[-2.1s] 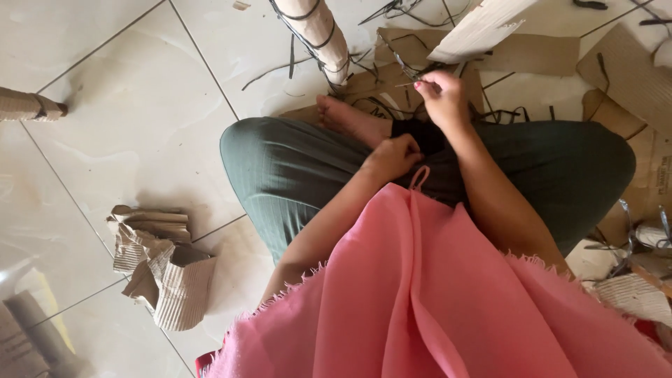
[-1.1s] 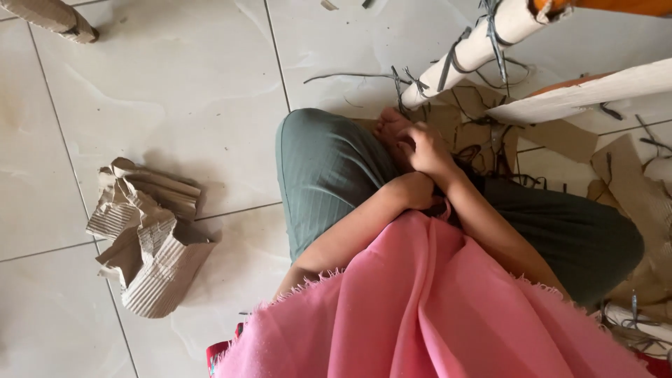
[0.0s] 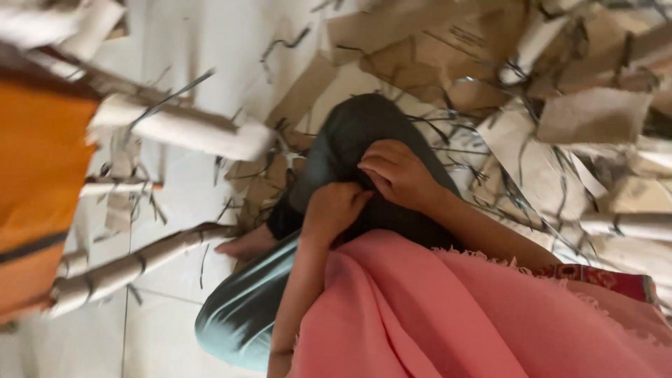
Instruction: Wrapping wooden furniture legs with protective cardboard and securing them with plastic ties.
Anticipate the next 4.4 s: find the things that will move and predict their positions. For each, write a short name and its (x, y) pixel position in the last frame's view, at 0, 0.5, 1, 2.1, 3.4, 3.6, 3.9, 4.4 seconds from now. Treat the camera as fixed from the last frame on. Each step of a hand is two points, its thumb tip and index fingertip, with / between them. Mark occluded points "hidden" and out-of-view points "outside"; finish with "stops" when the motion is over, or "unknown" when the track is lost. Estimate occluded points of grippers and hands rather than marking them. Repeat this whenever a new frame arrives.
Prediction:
black plastic tie: hidden hidden (422, 101) (273, 144) (198, 136) (199, 136) (188, 136) (179, 142)
left hand: (370, 193)/(358, 201) (438, 149)/(441, 147) (444, 160)/(439, 156) (279, 160)/(270, 149) (179, 140)/(184, 133) (190, 135)/(194, 134) (186, 124)/(182, 116) (174, 123)/(182, 121)
right hand: (365, 169)/(361, 166) (437, 149)/(434, 146) (424, 94)/(419, 83) (302, 133)/(297, 136) (209, 119)/(197, 114) (204, 142)/(187, 127) (191, 149)/(192, 135) (179, 156)/(183, 145)

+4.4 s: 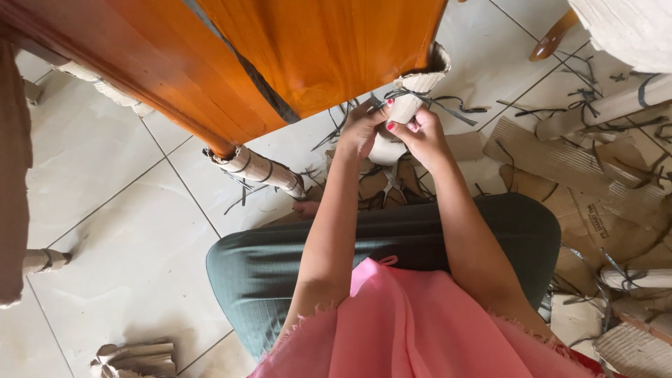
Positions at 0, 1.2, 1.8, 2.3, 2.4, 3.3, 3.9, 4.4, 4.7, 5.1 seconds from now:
black plastic tie: (382, 111) (394, 129) (401, 129) (404, 131) (406, 130) (419, 132) (407, 127) (398, 125) stops
left hand: (400, 98)/(379, 94) (399, 130)/(392, 126) (417, 144)/(424, 138) (397, 135)/(409, 131) (397, 130)/(409, 131) (408, 127)/(417, 129) (413, 128)/(409, 127) (397, 139)/(388, 116) (401, 138)/(374, 118) (399, 130)/(399, 129)
right hand: (381, 123)/(393, 119) (393, 125)/(398, 114) (403, 135)/(401, 127) (408, 135)/(404, 134) (413, 135)/(409, 133) (417, 146)/(417, 149) (412, 133)/(416, 135) (413, 129)/(402, 129) (410, 122)/(402, 130) (406, 126)/(400, 133)

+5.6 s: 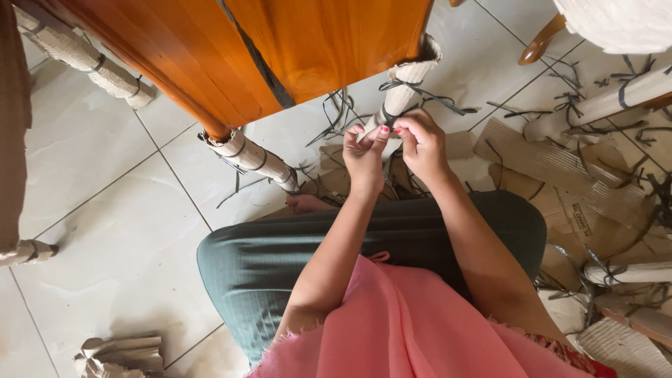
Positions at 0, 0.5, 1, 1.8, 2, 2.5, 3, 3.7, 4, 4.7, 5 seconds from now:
left hand: (384, 125)/(366, 127) (347, 107)/(339, 119) (359, 113)/(354, 105) (392, 116)/(395, 117) (391, 118)/(397, 121) (389, 112)/(391, 114) (385, 114)/(388, 113) (381, 130)/(374, 104) (392, 123)/(376, 105) (371, 107)/(361, 126) (397, 151)/(392, 159)
right hand: (397, 123)/(395, 128) (406, 116)/(403, 120) (415, 108)/(413, 112) (410, 123)/(408, 121) (401, 123)/(394, 120) (404, 122)/(399, 118) (398, 120)/(403, 121) (391, 115)/(392, 114) (394, 124)/(386, 123) (407, 120)/(406, 116) (443, 169)/(445, 161)

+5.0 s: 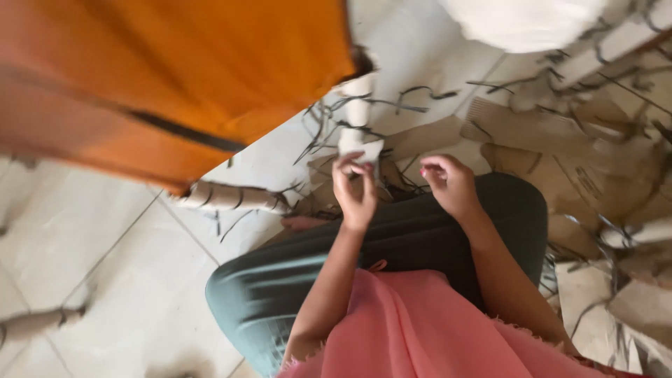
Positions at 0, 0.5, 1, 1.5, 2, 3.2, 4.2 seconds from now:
black plastic tie: hidden hidden hidden (557, 250) (529, 258) (547, 160) (386, 169)
left hand: (367, 165)/(362, 175) (547, 215)/(550, 231) (597, 229)/(595, 213) (579, 237)/(550, 238) (567, 260)/(559, 251) (535, 169)/(538, 158) (396, 168)/(403, 164)
right hand: (423, 169)/(423, 160) (560, 207)/(562, 203) (544, 220)/(545, 216) (530, 243)/(530, 240) (514, 265)/(515, 259) (536, 180)/(543, 177) (398, 180)/(400, 172)

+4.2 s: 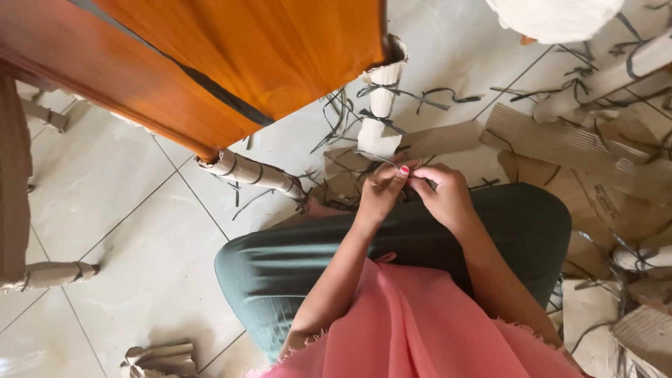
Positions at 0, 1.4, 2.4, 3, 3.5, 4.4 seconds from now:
black plastic tie: (399, 166) (370, 143) (374, 149) (364, 146) (354, 149) (375, 148)
left hand: (409, 166)/(417, 163) (361, 129)/(366, 122) (357, 128)/(366, 124) (367, 129)/(376, 126) (361, 136)/(359, 133) (372, 151)/(374, 152)
right hand: (410, 178)/(413, 171) (382, 134)/(377, 130) (391, 132)/(391, 126) (362, 145)/(369, 144) (359, 139)/(368, 136) (383, 148)/(379, 144)

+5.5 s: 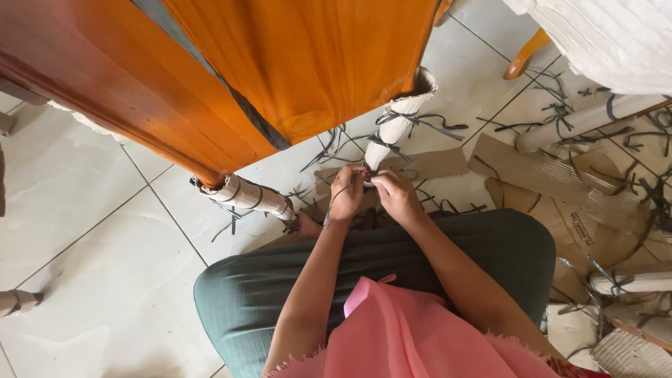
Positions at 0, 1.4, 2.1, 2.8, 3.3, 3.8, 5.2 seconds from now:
left hand: (363, 172)/(363, 167) (335, 169)/(337, 172) (342, 175)/(347, 171) (314, 202)/(324, 224) (379, 184)/(362, 170) (363, 173)/(366, 171) (381, 175)/(378, 169)
right hand: (376, 178)/(372, 181) (380, 187)/(376, 184) (378, 178)/(373, 176) (390, 152)/(394, 155) (393, 158)/(391, 158) (389, 153)/(391, 154) (386, 175)/(385, 169)

